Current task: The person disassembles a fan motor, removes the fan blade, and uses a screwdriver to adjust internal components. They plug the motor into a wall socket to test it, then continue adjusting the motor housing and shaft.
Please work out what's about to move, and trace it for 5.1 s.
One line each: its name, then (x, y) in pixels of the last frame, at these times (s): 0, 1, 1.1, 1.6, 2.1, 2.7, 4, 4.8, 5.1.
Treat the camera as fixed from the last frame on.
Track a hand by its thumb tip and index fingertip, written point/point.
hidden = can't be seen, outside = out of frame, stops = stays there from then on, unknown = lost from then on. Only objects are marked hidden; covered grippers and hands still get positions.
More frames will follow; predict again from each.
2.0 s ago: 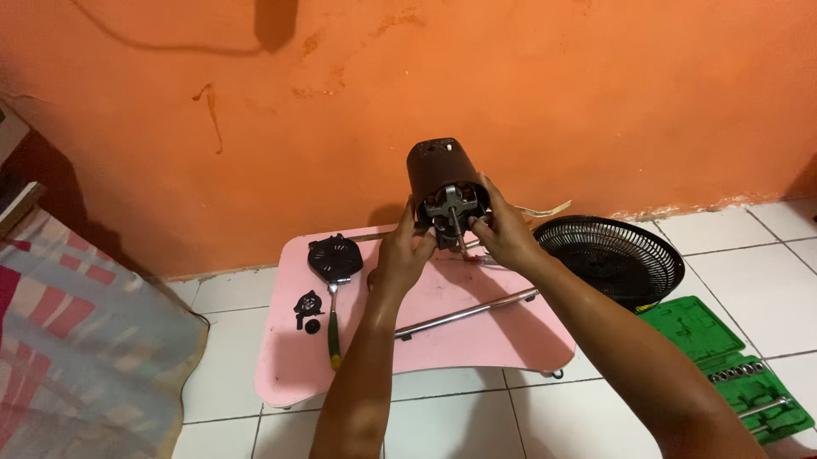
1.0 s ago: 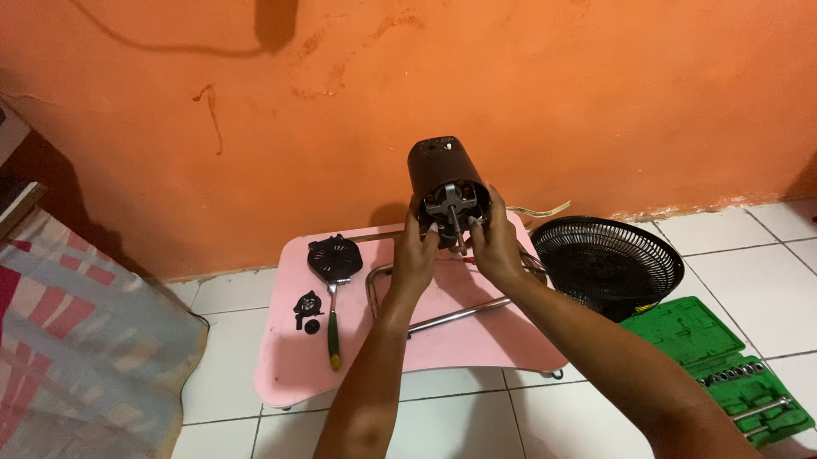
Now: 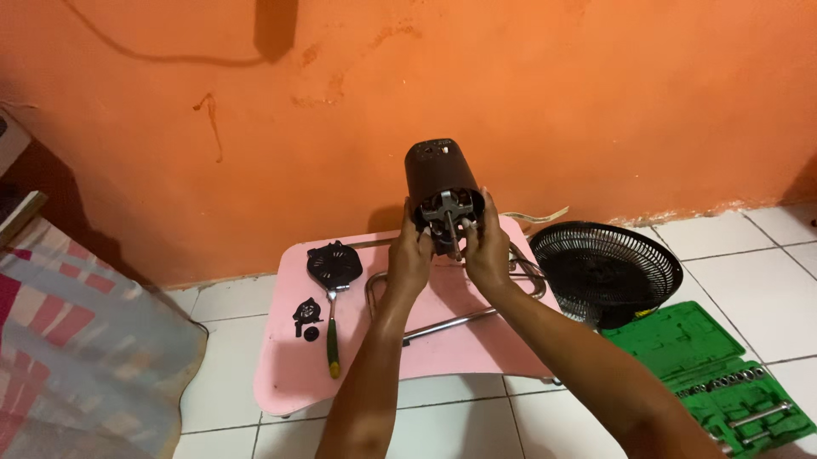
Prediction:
left hand: (424, 231)/(409, 193) (448, 254)/(412, 201) (459, 255)/(417, 204) (464, 257)/(423, 208) (455, 257)/(443, 231) (444, 260)/(436, 233) (472, 191)/(404, 147) (479, 202)/(412, 149) (478, 202)/(409, 151)
right hand: (469, 223)/(488, 187) (483, 214)/(484, 181) (498, 179)/(488, 168) (457, 157)/(446, 180) (456, 160)/(445, 177) (460, 159)/(448, 172) (455, 228)/(467, 248) (455, 240)/(465, 252) (458, 234)/(463, 247)

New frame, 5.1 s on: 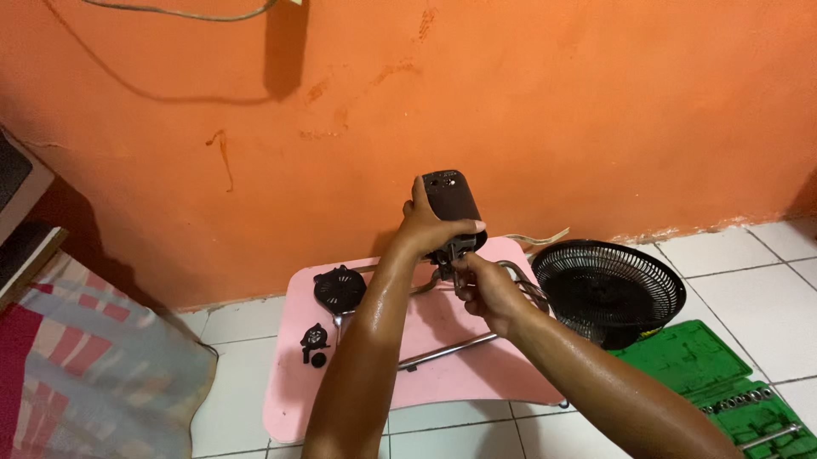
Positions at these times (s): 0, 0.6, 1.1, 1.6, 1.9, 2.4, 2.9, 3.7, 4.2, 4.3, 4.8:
red-handled screwdriver: hidden hidden hidden hidden hidden hidden (426, 303) (291, 364) (306, 360) stops
left hand: (478, 230)/(410, 179) (476, 229)/(410, 182) (475, 229)/(412, 179) (425, 202)/(394, 193) (436, 294)/(432, 268) (441, 290)/(424, 265) (424, 305)/(426, 309) (296, 344)/(284, 354) (346, 301)/(331, 291) (388, 295)/(376, 281) (418, 304)/(414, 287)
right hand: (459, 261)/(463, 274) (455, 270)/(453, 280) (454, 272)/(454, 280) (502, 226)/(492, 263) (473, 271)/(466, 271) (466, 293)/(470, 289) (443, 312)/(445, 310) (376, 314)/(374, 303) (417, 285)/(426, 286) (442, 278)/(452, 283) (441, 273)/(444, 267)

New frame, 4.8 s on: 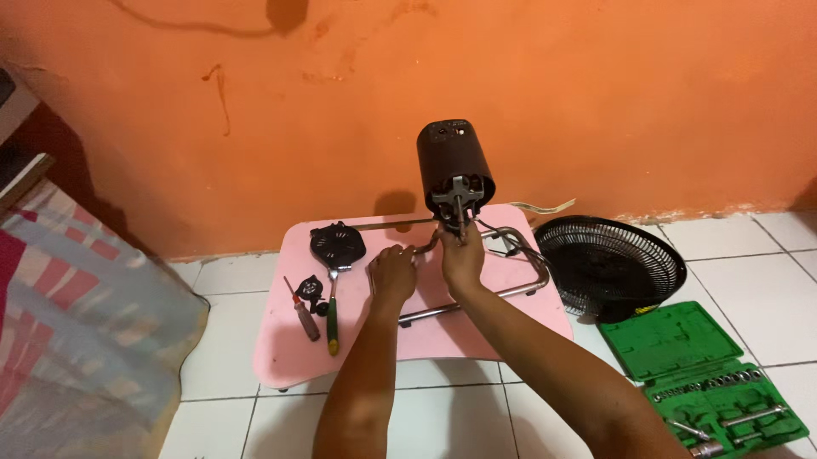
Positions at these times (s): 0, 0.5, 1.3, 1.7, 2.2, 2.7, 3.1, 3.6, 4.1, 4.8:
black fan motor on chrome stand: (456, 180) (452, 175) (421, 176) (415, 199) (465, 195) (484, 193) (491, 189) (490, 190) (458, 194) (421, 202)
left hand: (416, 261)/(413, 245) (416, 281)/(413, 285) (411, 280)/(403, 286) (429, 297)/(424, 306) (469, 203)/(430, 137) (477, 227)/(486, 157) (483, 220)/(485, 155) (481, 218)/(470, 144) (386, 178)/(401, 181) (379, 203)/(394, 202)
right hand: (441, 230)/(445, 225) (452, 223)/(455, 223) (434, 220)/(431, 214) (440, 235)/(433, 214) (478, 229)/(463, 208) (478, 219)/(463, 217) (479, 218)/(460, 224) (484, 217)/(462, 218) (498, 218)/(498, 223) (419, 150)/(432, 165)

